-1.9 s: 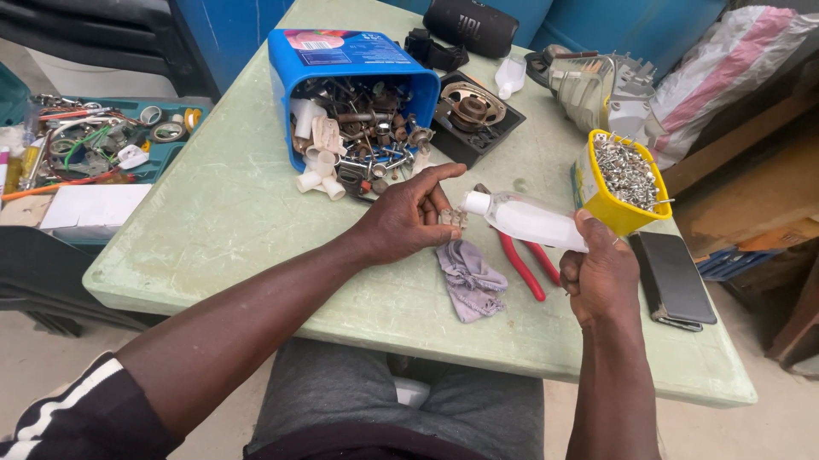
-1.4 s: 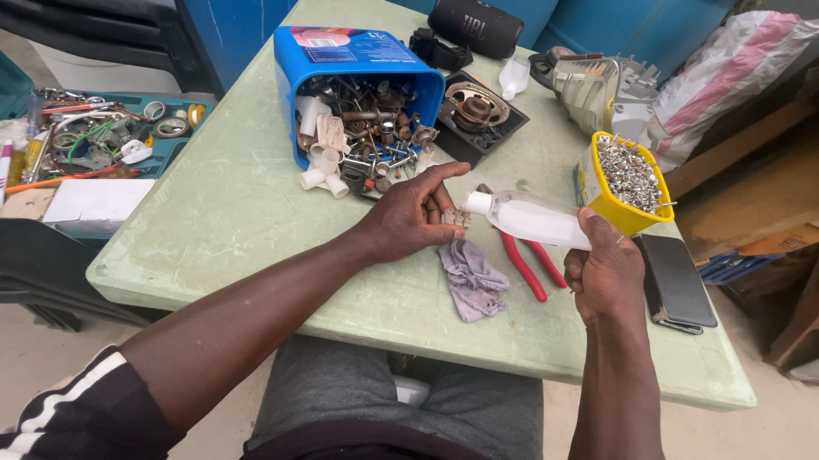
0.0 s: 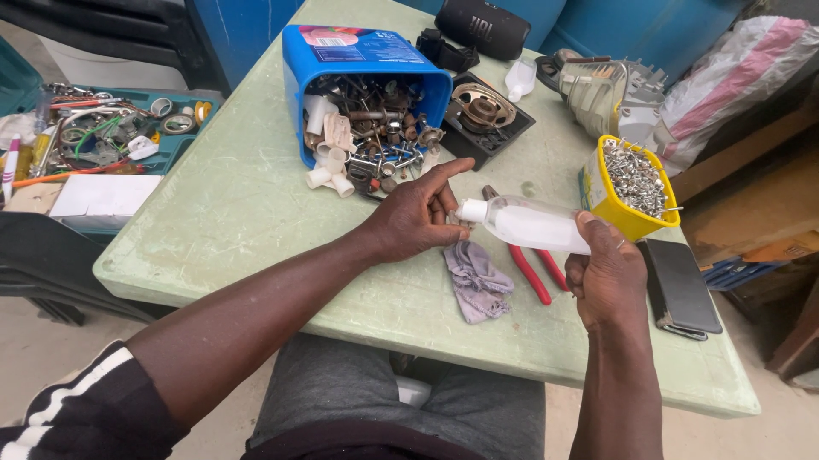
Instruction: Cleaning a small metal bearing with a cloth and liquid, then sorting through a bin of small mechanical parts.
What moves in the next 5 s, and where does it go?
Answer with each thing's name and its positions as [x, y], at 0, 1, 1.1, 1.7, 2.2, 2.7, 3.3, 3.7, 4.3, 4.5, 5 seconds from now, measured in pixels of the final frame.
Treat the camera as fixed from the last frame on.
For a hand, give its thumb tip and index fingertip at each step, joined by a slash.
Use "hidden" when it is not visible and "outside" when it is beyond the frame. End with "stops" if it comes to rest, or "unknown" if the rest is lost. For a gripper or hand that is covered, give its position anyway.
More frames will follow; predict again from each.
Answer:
clear plastic bottle with white cap: [531, 225] [541, 224] [532, 220] [515, 219] [539, 171] [534, 169] [539, 184] stops
small metal bearing part: [458, 221] [458, 211] [458, 211] [457, 213] [460, 219] [463, 230] [464, 235] [466, 238] [462, 237] hidden hidden
light purple cloth: [477, 280] [477, 280] [477, 280] [477, 280] [477, 280] [477, 280] [477, 280] [471, 288] [474, 261] [465, 257] [466, 263]
thin pick tool: [621, 244] hidden hidden [587, 268] [579, 224] [574, 193] [530, 229] [494, 259] hidden hidden hidden
left hand: [465, 236]/[468, 163] [462, 226]/[463, 156] [463, 226]/[465, 160] [461, 229]/[465, 159] [462, 239]/[460, 148] [461, 248]/[478, 182] [462, 249]/[478, 195] [464, 254]/[477, 188] [464, 254]/[483, 189] [467, 250]/[483, 186] [473, 257]/[488, 189]
right hand: [585, 213]/[578, 220] [591, 228]/[571, 233] [579, 233]/[557, 245] [552, 237]/[549, 247] [584, 185]/[568, 202] [543, 190]/[565, 187] [550, 239]/[530, 226] [476, 272]/[479, 266] [490, 249]/[489, 239] [480, 244]/[488, 226] [467, 243]/[465, 233]

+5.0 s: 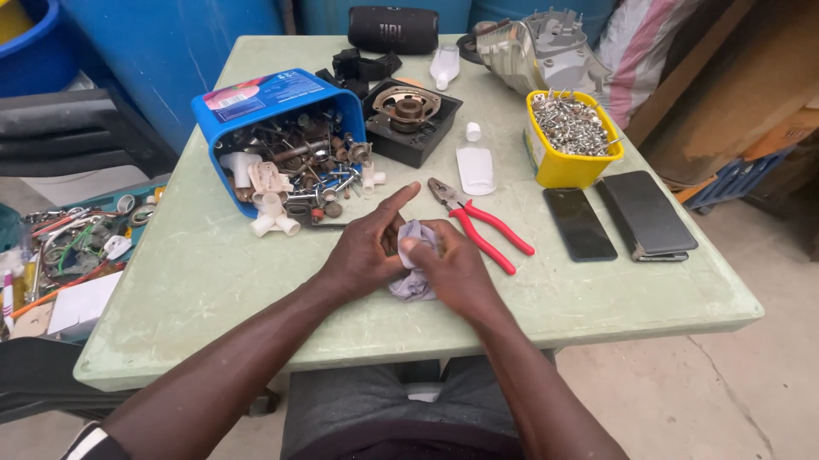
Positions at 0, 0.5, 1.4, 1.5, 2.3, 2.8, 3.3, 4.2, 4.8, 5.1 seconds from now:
light purple cloth: [413, 262] [421, 266] [414, 272] [413, 272] [425, 271] [415, 279] [421, 275] [418, 277] [424, 276] [419, 282]
thin pick tool: hidden [470, 234] hidden hidden [476, 234] [473, 233] [470, 233] [461, 235] [452, 239] [446, 241]
left hand: [419, 255]/[412, 187] [417, 256]/[410, 180] [413, 252]/[404, 183] [417, 249]/[410, 185] [408, 242]/[421, 238] [426, 250]/[434, 211] [425, 234]/[445, 221] [430, 258]/[432, 225] [419, 260]/[414, 230] [421, 264]/[422, 234]
right hand: [401, 244]/[405, 234] [427, 232]/[415, 222] [409, 242]/[414, 224] [412, 241]/[419, 226] [443, 226]/[427, 213] [419, 228]/[411, 223] [445, 219]/[424, 238] [439, 214]/[431, 242] [457, 224]/[456, 228] [443, 257]/[431, 238]

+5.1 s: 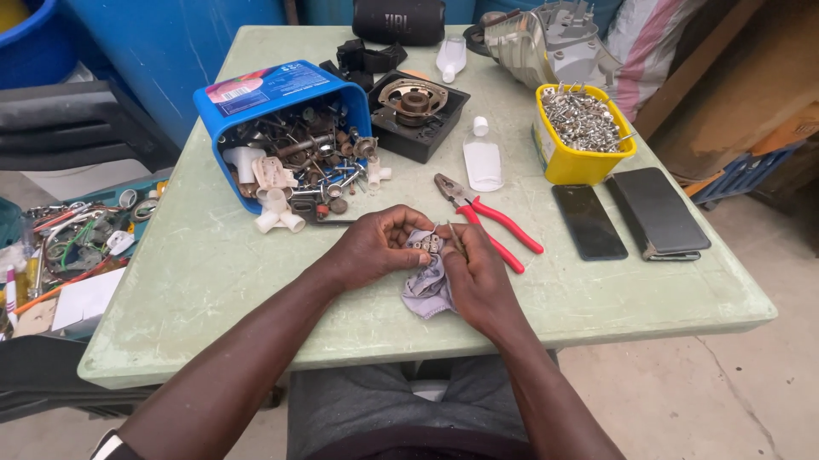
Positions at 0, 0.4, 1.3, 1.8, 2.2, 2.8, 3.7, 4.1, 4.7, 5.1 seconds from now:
small metal bearing part: [433, 244] [419, 226] [421, 226] [420, 228] [420, 228] [416, 225] [420, 232] [416, 233] [409, 215] [407, 210]
light purple cloth: [426, 279] [427, 269] [432, 269] [431, 270] [431, 268] [426, 266] [429, 265] [429, 267] [431, 261] [429, 257]
thin pick tool: [454, 238] [442, 215] [445, 213] [444, 214] [439, 218] [444, 225] hidden hidden [424, 197] [425, 185]
left hand: [428, 260]/[429, 230] [423, 241]/[420, 215] [423, 244]/[415, 218] [424, 245]/[415, 220] [424, 242]/[413, 219] [422, 239]/[416, 215] [417, 244]/[416, 220] [416, 243]/[414, 220] [414, 228]/[408, 201] [412, 223]/[403, 198]
right hand: [451, 254]/[439, 234] [447, 234]/[438, 205] [440, 218]/[449, 214] [434, 217]/[445, 215] [426, 222]/[437, 216] [424, 226]/[436, 219] [436, 228]/[441, 240] [435, 237]/[440, 235] [418, 212]/[418, 203] [409, 189]/[409, 190]

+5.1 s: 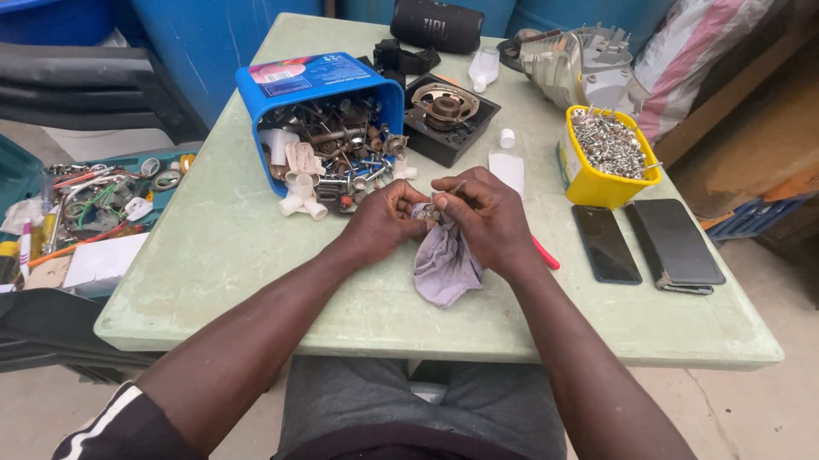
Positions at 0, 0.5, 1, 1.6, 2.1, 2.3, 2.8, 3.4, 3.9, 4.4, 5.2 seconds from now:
right hand: [437, 193]/[436, 194] [442, 195]/[435, 180] [445, 193]/[447, 167] [447, 192]/[448, 156] [447, 192]/[440, 163] [431, 201]/[431, 174] [437, 200]/[432, 174] [437, 201]/[431, 172] [436, 203]/[430, 178] [433, 201]/[438, 189] [428, 189]/[454, 194]

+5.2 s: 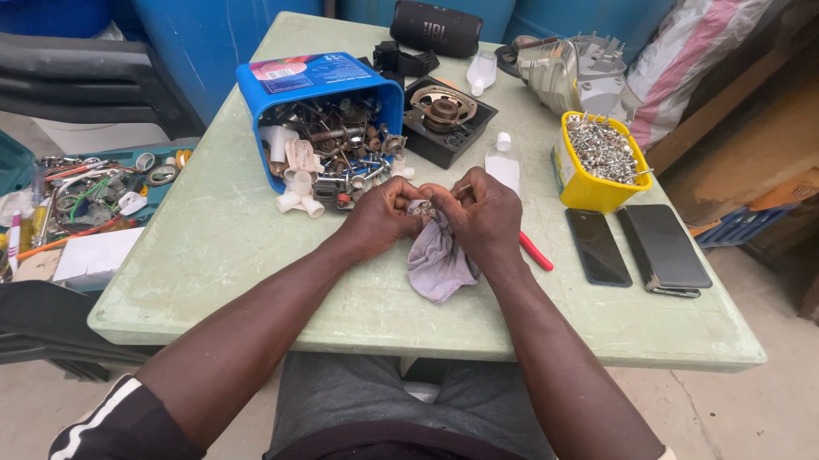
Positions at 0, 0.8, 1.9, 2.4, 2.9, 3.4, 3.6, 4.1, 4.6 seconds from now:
thin pick tool: hidden hidden [436, 191] [442, 193] [448, 195] [451, 193] [458, 194] [449, 199] [455, 202]
right hand: [428, 187]/[453, 193] [427, 186]/[455, 195] [442, 193]/[429, 161] [429, 198]/[424, 168] [436, 198]/[440, 185] [435, 197]/[444, 189] [436, 190]/[458, 192] [428, 204]/[440, 179] [430, 200]/[444, 197]

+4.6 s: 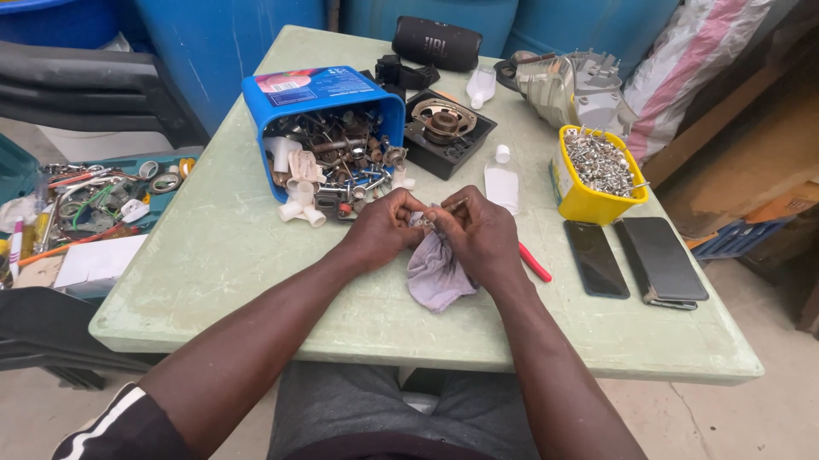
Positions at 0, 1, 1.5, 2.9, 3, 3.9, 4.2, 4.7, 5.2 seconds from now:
right hand: [433, 211]/[446, 208] [454, 211]/[458, 216] [449, 214]/[454, 219] [447, 214]/[459, 216] [447, 218]/[463, 218] [444, 217]/[460, 212] [438, 222]/[444, 215] [446, 223]/[449, 213] [449, 231]/[448, 216]

